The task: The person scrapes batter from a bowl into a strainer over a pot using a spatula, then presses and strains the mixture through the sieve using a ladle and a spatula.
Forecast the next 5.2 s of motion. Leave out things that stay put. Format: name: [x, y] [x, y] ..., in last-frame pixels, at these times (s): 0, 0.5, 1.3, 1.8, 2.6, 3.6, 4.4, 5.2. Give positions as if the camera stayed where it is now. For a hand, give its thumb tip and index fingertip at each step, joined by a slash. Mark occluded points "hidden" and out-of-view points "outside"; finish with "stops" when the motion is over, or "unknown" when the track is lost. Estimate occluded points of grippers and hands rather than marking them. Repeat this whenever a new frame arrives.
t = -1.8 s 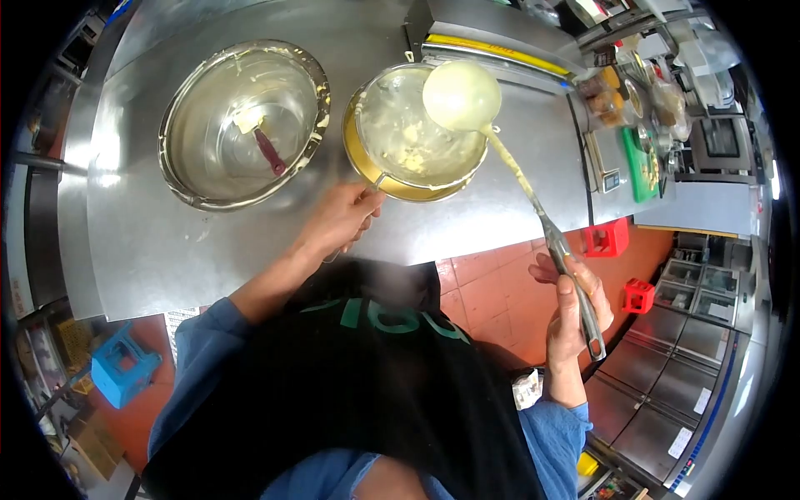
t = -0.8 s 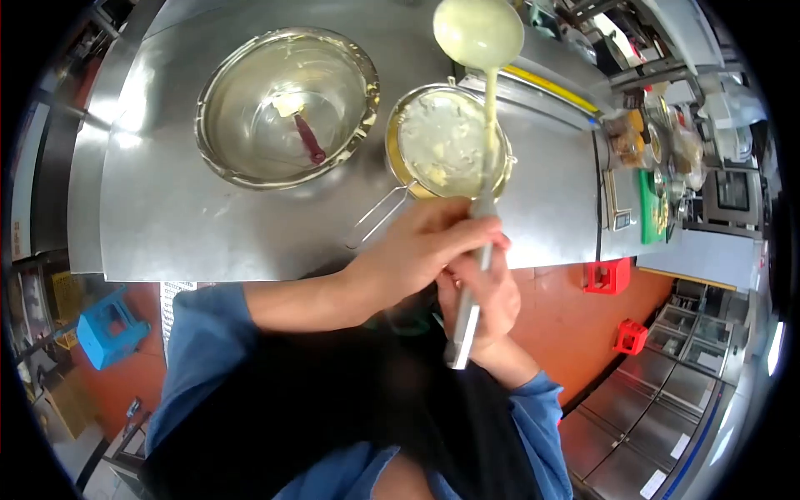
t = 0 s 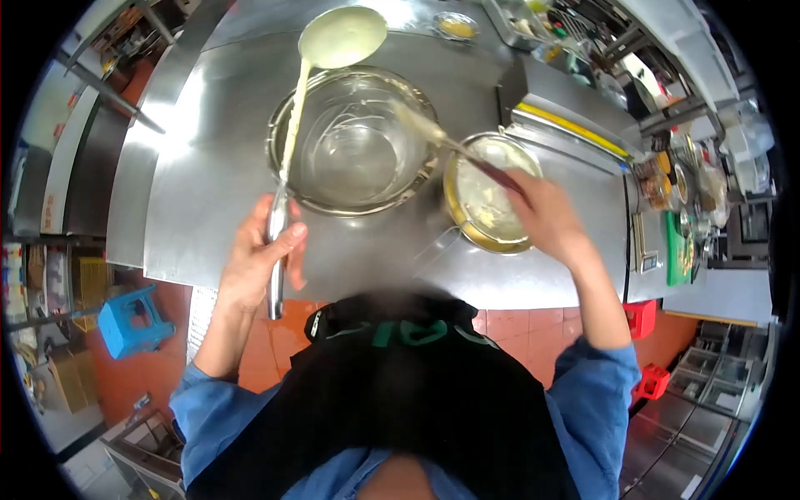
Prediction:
long steel ladle: [296, 112] [509, 193] [478, 177] [482, 166] [473, 176] [466, 164] [495, 178] [491, 152]
spatula with dark red handle: [465, 152] [490, 240] [551, 223] [575, 197] [573, 194] [539, 233] [550, 200] [528, 238]
left hand: [306, 225]/[298, 212] [494, 263]/[483, 267] [462, 248]/[448, 242] [456, 247]/[440, 237] [448, 250]/[435, 243] [446, 238]/[433, 231] [472, 238]/[463, 229] [439, 187]/[438, 164]
right hand: [512, 192]/[504, 187] [523, 302]/[532, 275] [584, 286]/[587, 257] [612, 252]/[611, 225] [609, 241]/[610, 217] [576, 267]/[570, 248] [574, 258]/[574, 243] [547, 297]/[558, 277]

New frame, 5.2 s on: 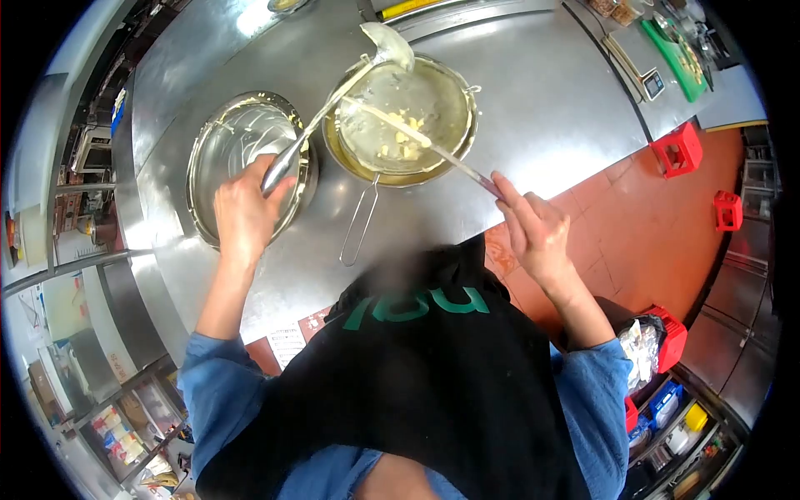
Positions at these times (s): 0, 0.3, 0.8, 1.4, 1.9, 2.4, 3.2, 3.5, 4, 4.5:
long steel ladle: [340, 94] [369, 105] [352, 138] [341, 164] [325, 157] [311, 153] [224, 174] [251, 194] stops
spatula with dark red handle: [438, 149] [364, 163] [429, 132] [434, 115] [437, 124] [428, 134] [441, 129] [431, 122] [450, 159] [401, 85]
round mesh strainer with wire handle: [402, 117] [402, 117] [402, 117] [402, 117] [402, 117] [402, 117] [402, 117] [402, 117] [400, 115] [396, 100]
left hand: [291, 178]/[275, 161] [301, 189]/[288, 164] [291, 234]/[277, 201] [278, 244]/[262, 216] [278, 245]/[260, 218] [290, 257]/[269, 237] [241, 260]/[227, 241] [232, 253]/[209, 229] [377, 202]/[380, 217] [360, 197]/[354, 229]
right hand: [502, 203]/[494, 174] [459, 215]/[435, 182] [470, 192]/[469, 164] [490, 170]/[484, 145] [487, 171]/[482, 147] [469, 199]/[467, 168] [501, 177]/[496, 153] [493, 142]/[486, 125] [505, 161]/[492, 153] [461, 118]/[434, 93]

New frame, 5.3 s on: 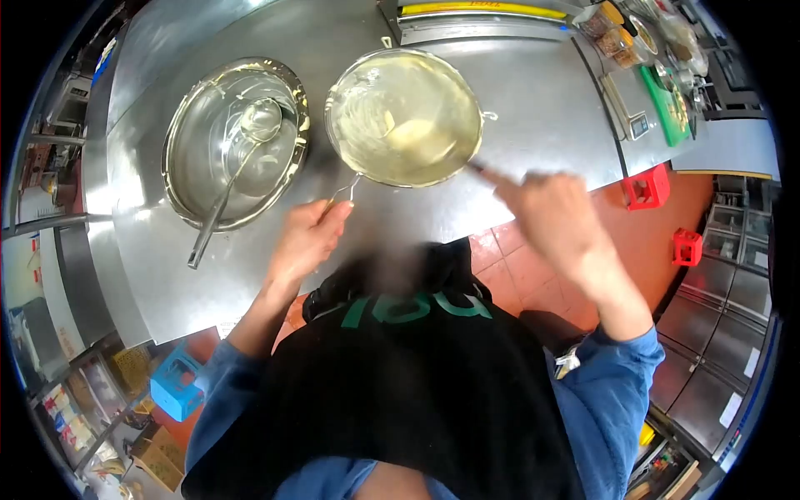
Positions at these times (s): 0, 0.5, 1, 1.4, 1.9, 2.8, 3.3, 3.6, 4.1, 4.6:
spatula with dark red handle: [455, 155] [452, 114] [479, 97] [480, 104] [419, 150] [416, 147] [429, 142] [443, 140] [447, 137] [438, 143]
round mesh strainer with wire handle: [405, 117] [402, 107] [392, 99] [398, 103] [414, 112] [355, 81] [361, 115] [331, 99] [333, 85] [321, 91]
left hand: [349, 201]/[333, 230] [345, 194]/[330, 223] [330, 194]/[322, 219] [339, 197]/[327, 219] [348, 200]/[335, 227] [351, 206]/[337, 249] [341, 239]/[321, 279] [310, 214]/[298, 257] [305, 211]/[294, 259] [293, 216]/[286, 261]
right hand: [516, 191]/[472, 148] [497, 156]/[473, 122] [535, 144]/[499, 106] [528, 143]/[500, 105] [499, 201]/[464, 162] [466, 231]/[482, 187] [450, 196]/[451, 173] [466, 207]/[465, 183] [467, 202]/[465, 180] [466, 210]/[466, 183]

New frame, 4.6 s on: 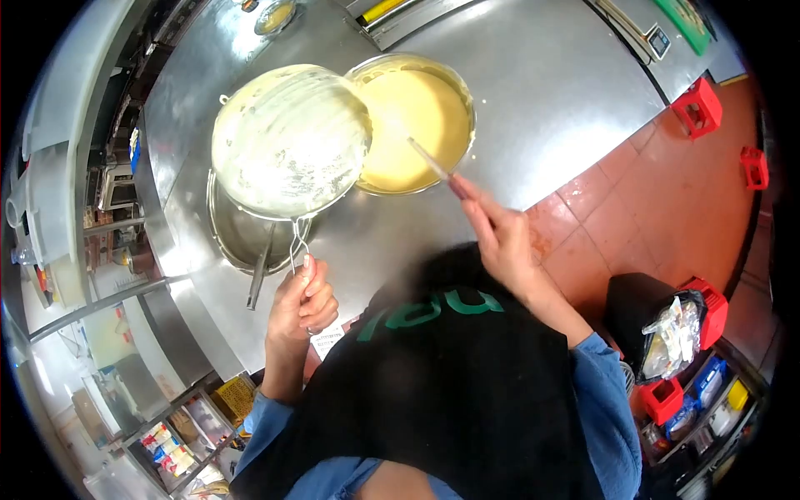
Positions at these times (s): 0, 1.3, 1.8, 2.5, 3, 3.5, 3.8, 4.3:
long steel ladle: [271, 232] [271, 232] [271, 232] [271, 232] [271, 232] [271, 232] [271, 232] [250, 208]
spatula with dark red handle: [416, 146] [419, 124] [420, 175] [330, 192] [455, 138] [287, 192] [234, 246] [234, 246]
round mesh strainer with wire handle: [292, 141] [305, 138] [292, 129] [331, 134] [326, 139] [165, 223] [185, 233] [171, 238]
left hand: [304, 256]/[307, 295] [320, 263]/[313, 297] [300, 232]/[305, 269] [341, 261]/[332, 297] [335, 270]/[323, 304] [211, 309]/[218, 317] [226, 309]/[231, 313] [213, 307]/[216, 308]
right hand: [468, 204]/[461, 176] [474, 199]/[463, 173] [457, 228]/[454, 197] [416, 241]/[394, 211] [491, 202]/[485, 178] [319, 215]/[321, 199] [256, 300]/[234, 264] [196, 201]/[215, 202]

